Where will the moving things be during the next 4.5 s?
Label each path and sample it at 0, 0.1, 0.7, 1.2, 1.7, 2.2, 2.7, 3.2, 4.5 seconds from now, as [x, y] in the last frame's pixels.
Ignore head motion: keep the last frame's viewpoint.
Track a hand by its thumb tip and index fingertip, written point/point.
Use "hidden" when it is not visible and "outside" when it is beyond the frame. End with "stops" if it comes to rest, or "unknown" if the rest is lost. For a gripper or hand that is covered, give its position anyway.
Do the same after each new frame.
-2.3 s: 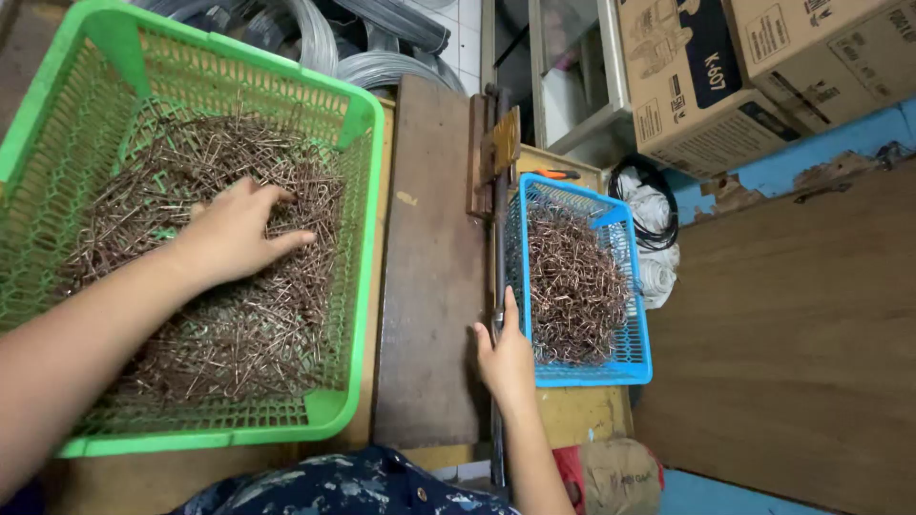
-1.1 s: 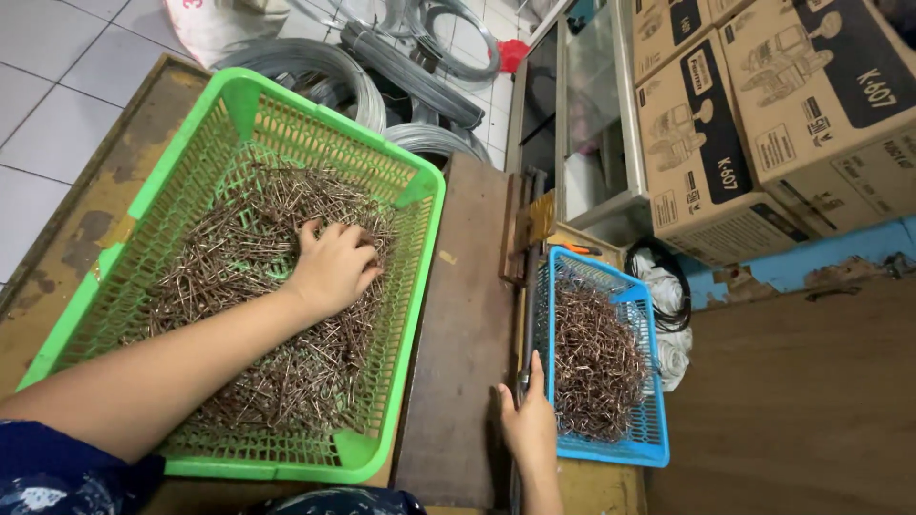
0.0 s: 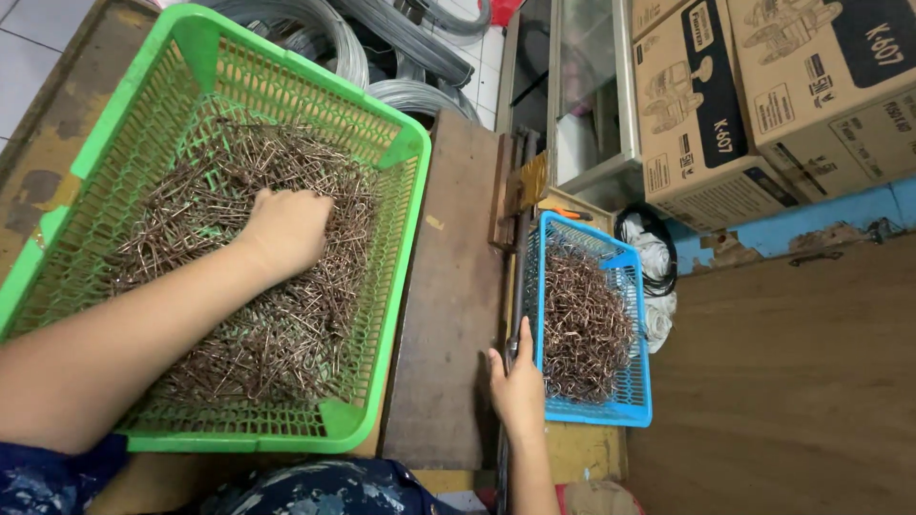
long metal press lever: [514, 322] [512, 322] [537, 334] [571, 330] [574, 330] [558, 330] [522, 327] [509, 331] [506, 326]
short copper wire piece: hidden hidden [462, 223] [471, 211] [490, 213] [500, 216] [500, 213] [520, 227] [520, 227]
left hand: [315, 233]/[322, 225] [299, 231]/[308, 224] [439, 224]/[437, 216] [460, 211]/[465, 204] [479, 209]/[484, 205] [493, 215]/[497, 207] [495, 215]/[498, 201] [576, 332]/[587, 306] [558, 349]/[581, 323]
right hand: [494, 353]/[528, 318] [499, 354]/[527, 315] [523, 366]/[549, 310] [560, 364]/[576, 305] [563, 364]/[576, 306] [544, 367]/[562, 312] [506, 369]/[529, 327] [494, 369]/[516, 344] [494, 371]/[498, 371]

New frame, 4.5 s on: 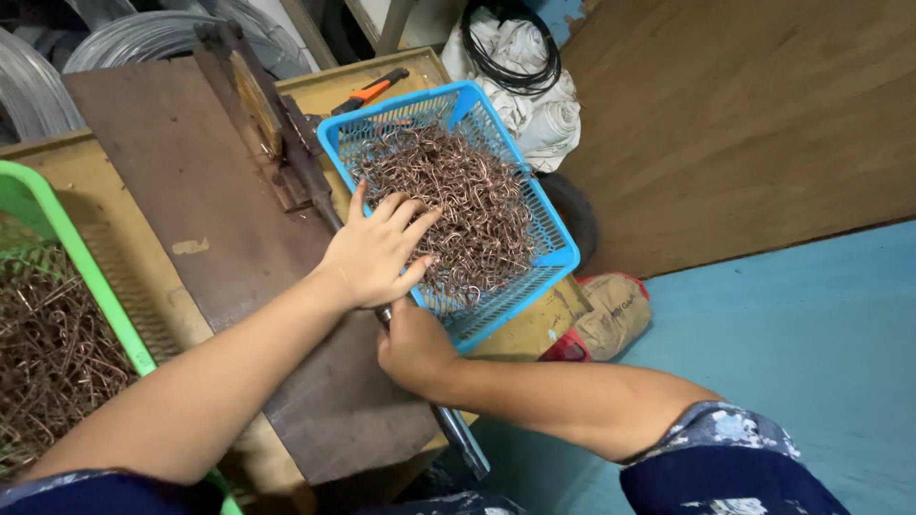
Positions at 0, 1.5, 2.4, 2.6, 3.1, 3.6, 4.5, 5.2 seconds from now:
long metal press lever: [364, 276] [365, 277] [364, 280] [365, 277] [358, 280] [390, 235] [364, 281] [358, 277]
short copper wire piece: [270, 166] [270, 166] [270, 166] [270, 166] [258, 173] [254, 165] [224, 256] hidden
left hand: [430, 262]/[439, 213] [428, 251]/[425, 197] [425, 257]/[420, 195] [422, 255]/[417, 195] [252, 176]/[228, 168] [251, 162]/[244, 162] [216, 261]/[205, 264] [187, 286]/[158, 213]
right hand: [386, 326]/[394, 318] [379, 327]/[388, 304] [371, 328]/[385, 295] [369, 332]/[380, 290] [367, 335]/[367, 266] [383, 291]/[365, 187] [371, 332]/[369, 259] [368, 325]/[370, 262]

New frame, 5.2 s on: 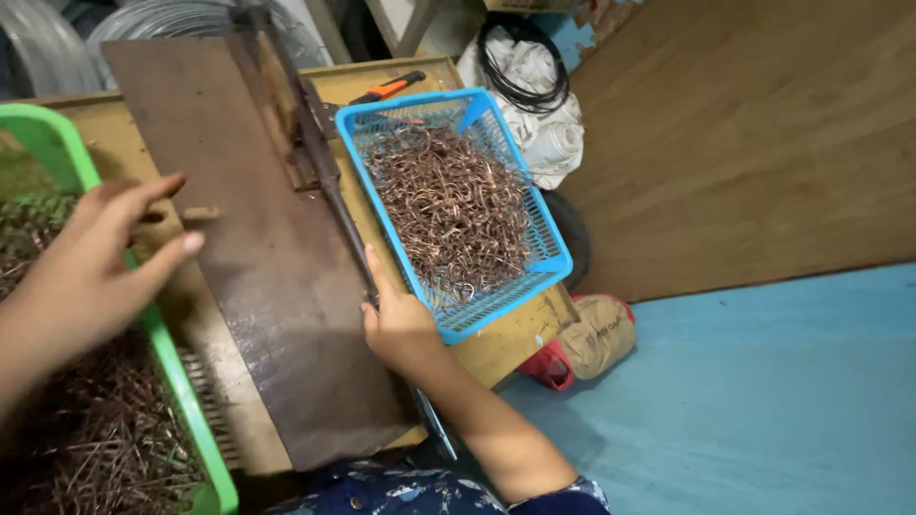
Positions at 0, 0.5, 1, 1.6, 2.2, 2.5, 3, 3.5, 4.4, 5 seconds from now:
long metal press lever: [359, 260] [371, 253] [377, 248] [378, 253] [382, 255] [380, 255] [385, 262] [399, 253] [399, 249] [373, 252]
short copper wire piece: hidden hidden hidden hidden hidden [88, 314] [231, 201] [267, 145] [293, 136] [295, 137]
left hand: [199, 243]/[179, 172] [90, 356]/outside [55, 327]/[9, 299] outside [57, 354]/[61, 302] [110, 338]/[96, 303] [226, 235]/[225, 215] [250, 161]/[254, 145] [285, 148]/[287, 129] [295, 141]/[278, 115]
right hand: [364, 309]/[373, 248] [370, 296]/[381, 232] [377, 290]/[387, 227] [376, 295]/[386, 233] [379, 297]/[390, 235] [376, 300]/[385, 240] [386, 304]/[386, 235] [398, 298]/[392, 217] [396, 298]/[397, 221] [381, 311]/[384, 243]

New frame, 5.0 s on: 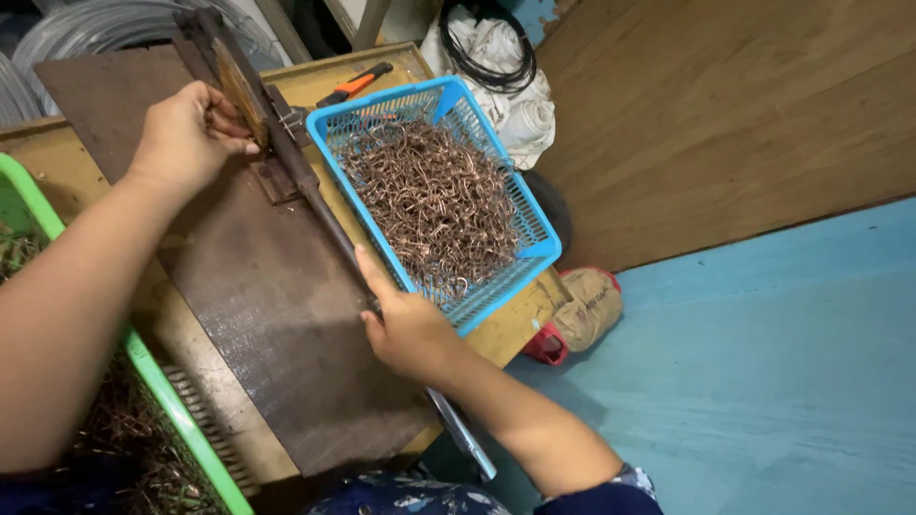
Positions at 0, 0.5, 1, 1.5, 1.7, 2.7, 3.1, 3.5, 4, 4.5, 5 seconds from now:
long metal press lever: [351, 257] [355, 259] [359, 263] [360, 272] [358, 271] [363, 275] [363, 273] [355, 268] [357, 267] [401, 234] [390, 243]
short copper wire piece: [252, 142] [257, 149] [257, 149] [257, 149] [257, 149] [257, 149] [257, 149] [257, 149] [253, 154] [245, 150] [230, 188]
left hand: [252, 146]/[229, 120] [345, 187]/[350, 154] [416, 235]/[407, 207] [416, 235]/[406, 207] [416, 239]/[407, 211] [416, 248]/[416, 212] [414, 247]/[411, 210] [402, 228]/[399, 194] [248, 155]/[215, 132] [215, 156]/[249, 152] [231, 190]/[225, 196]
right hand: [367, 318]/[362, 247] [368, 323]/[371, 254] [370, 317]/[375, 290] [363, 319]/[374, 293] [375, 324]/[378, 305] [379, 315]/[386, 295] [359, 311]/[374, 294] [353, 316]/[365, 267] [362, 323]/[365, 254] [391, 277]/[382, 184] [388, 292]/[377, 200]

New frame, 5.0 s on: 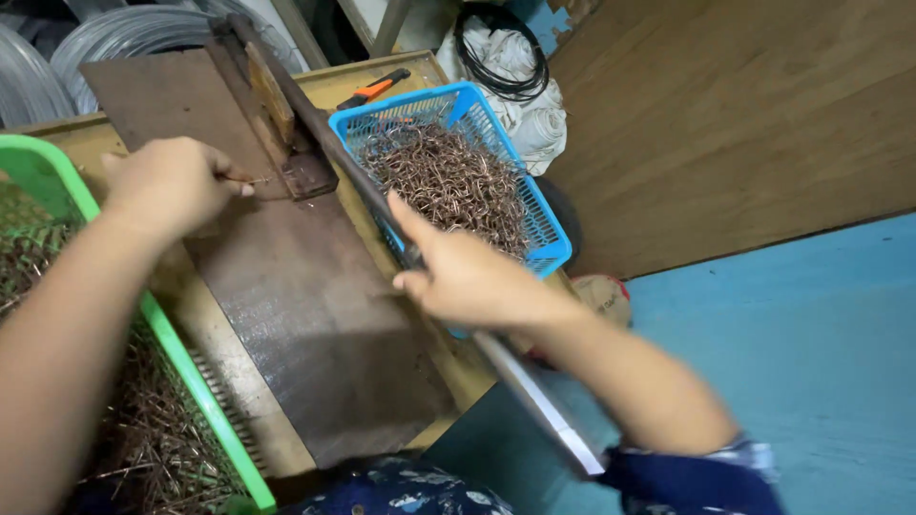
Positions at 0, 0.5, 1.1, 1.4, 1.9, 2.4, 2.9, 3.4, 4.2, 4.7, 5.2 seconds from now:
long metal press lever: [401, 233] [372, 264] [367, 264] [378, 259] [382, 238] [391, 241] [388, 243] stops
short copper wire piece: [249, 180] [300, 162] hidden hidden hidden hidden hidden hidden hidden hidden hidden
left hand: [250, 184]/[244, 190] [294, 160]/[298, 160] [232, 356]/[187, 269] [154, 356]/[56, 300] [131, 371]/[79, 318] [120, 386]/[88, 347] [16, 380]/[43, 333] [126, 381]/[71, 352] [23, 346]/[12, 309] [14, 361]/[31, 350] outside/[29, 352]
right hand: [398, 280]/[390, 193] [379, 310]/[377, 246] [376, 310]/[377, 246] [383, 302]/[381, 237] [392, 286]/[390, 223] [398, 287]/[395, 224] [395, 289]/[394, 226] stops

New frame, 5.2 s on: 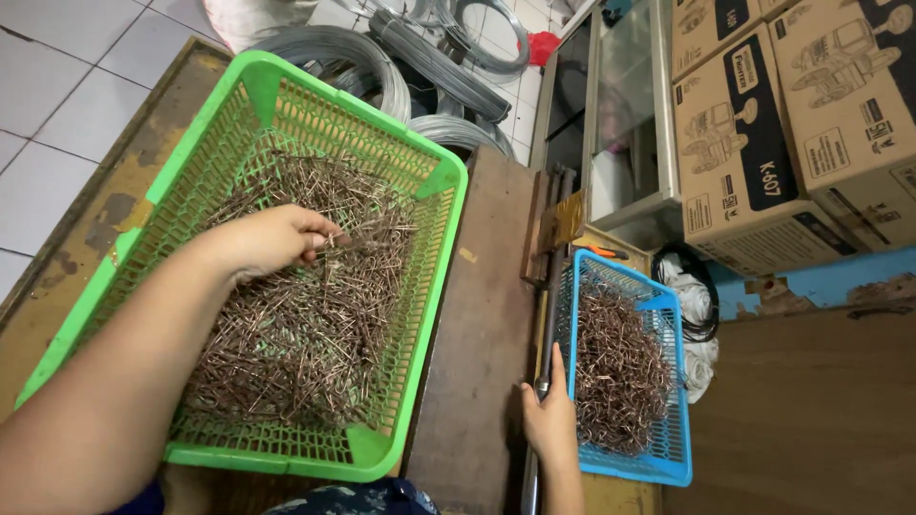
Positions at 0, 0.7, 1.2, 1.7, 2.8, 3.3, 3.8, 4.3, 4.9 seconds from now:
short copper wire piece: [348, 237] [348, 209] [355, 232] [345, 237] hidden hidden hidden hidden hidden
left hand: [319, 244]/[344, 245] [350, 216]/[350, 207] [334, 260]/[348, 229] [362, 255]/[357, 229] [341, 268]/[350, 273] [342, 287]/[308, 282] [321, 269]/[318, 265] [319, 340]/[330, 338] [346, 273]/[359, 267]

